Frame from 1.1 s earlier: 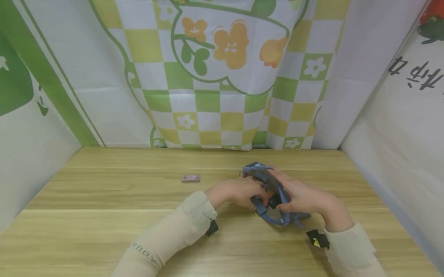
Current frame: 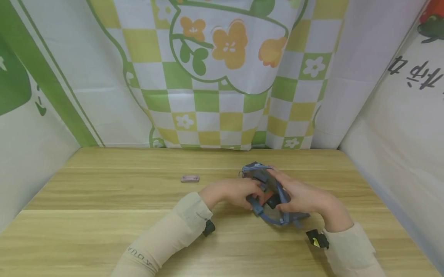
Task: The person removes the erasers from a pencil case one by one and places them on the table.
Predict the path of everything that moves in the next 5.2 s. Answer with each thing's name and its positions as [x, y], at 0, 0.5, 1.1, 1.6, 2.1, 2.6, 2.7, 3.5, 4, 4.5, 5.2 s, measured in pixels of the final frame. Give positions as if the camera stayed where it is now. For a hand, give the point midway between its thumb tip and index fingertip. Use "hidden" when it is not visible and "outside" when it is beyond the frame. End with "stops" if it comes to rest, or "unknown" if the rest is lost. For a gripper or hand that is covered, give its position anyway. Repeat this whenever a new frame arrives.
blue eraser: [255, 204] [252, 204] [249, 203] [243, 200] [238, 199] [231, 196] [230, 196] [217, 191] [208, 189] [201, 188] [192, 187]
left hand: [249, 204] [246, 203] [243, 202] [238, 200] [234, 199] [227, 196] [225, 196] [212, 192] [204, 190] [196, 189] [189, 187]

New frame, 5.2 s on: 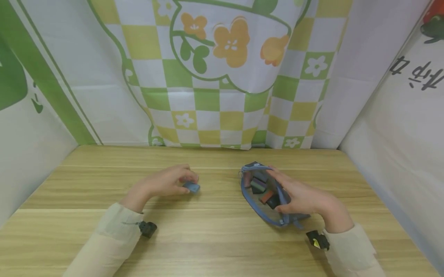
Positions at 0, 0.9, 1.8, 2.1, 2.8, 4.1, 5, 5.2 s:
blue eraser: [192, 187] [185, 187] [183, 189] stops
left hand: [189, 187] [181, 187] [179, 189] [180, 189] [178, 190] [180, 184] [194, 182] [198, 182]

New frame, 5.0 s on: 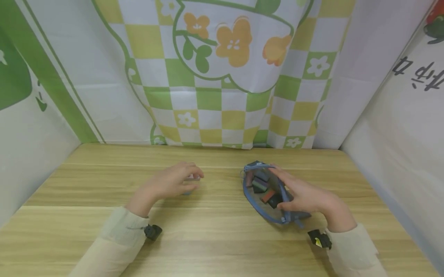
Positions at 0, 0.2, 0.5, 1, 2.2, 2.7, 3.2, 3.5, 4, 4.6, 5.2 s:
left hand: [196, 181] [200, 181] [204, 183] [212, 182] [237, 189] [244, 192] [254, 194] [260, 196] [266, 198] [270, 201] [271, 202]

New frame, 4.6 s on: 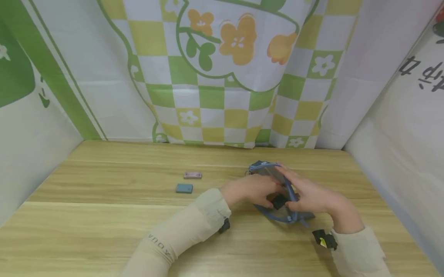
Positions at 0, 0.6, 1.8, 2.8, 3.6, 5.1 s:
black eraser: [279, 202] [278, 202] [274, 205] [273, 205] [270, 206] [257, 206]
left hand: [272, 201] [273, 202] [267, 205] [267, 206] [265, 205] [251, 205]

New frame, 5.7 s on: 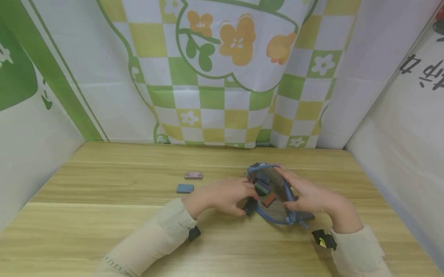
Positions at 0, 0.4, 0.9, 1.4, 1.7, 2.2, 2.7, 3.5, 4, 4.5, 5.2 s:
black eraser: [250, 206] [246, 206] [240, 205] [233, 202] [228, 202] [221, 199] [214, 198] [202, 197] [191, 197] [185, 195] [179, 195]
left hand: [245, 204] [242, 204] [235, 204] [229, 202] [224, 202] [217, 198] [210, 197] [198, 196] [188, 196] [181, 193] [176, 193]

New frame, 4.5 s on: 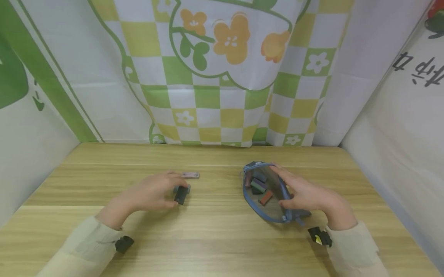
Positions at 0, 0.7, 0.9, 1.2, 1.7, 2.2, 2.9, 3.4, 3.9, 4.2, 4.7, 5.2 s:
black eraser: [181, 195] [175, 195] [175, 197] [172, 199] [170, 202] stops
left hand: [178, 193] [172, 194] [171, 195] [169, 198] [167, 201] [166, 202] [166, 203] [166, 202] [167, 200] [168, 195] [176, 191] [183, 190]

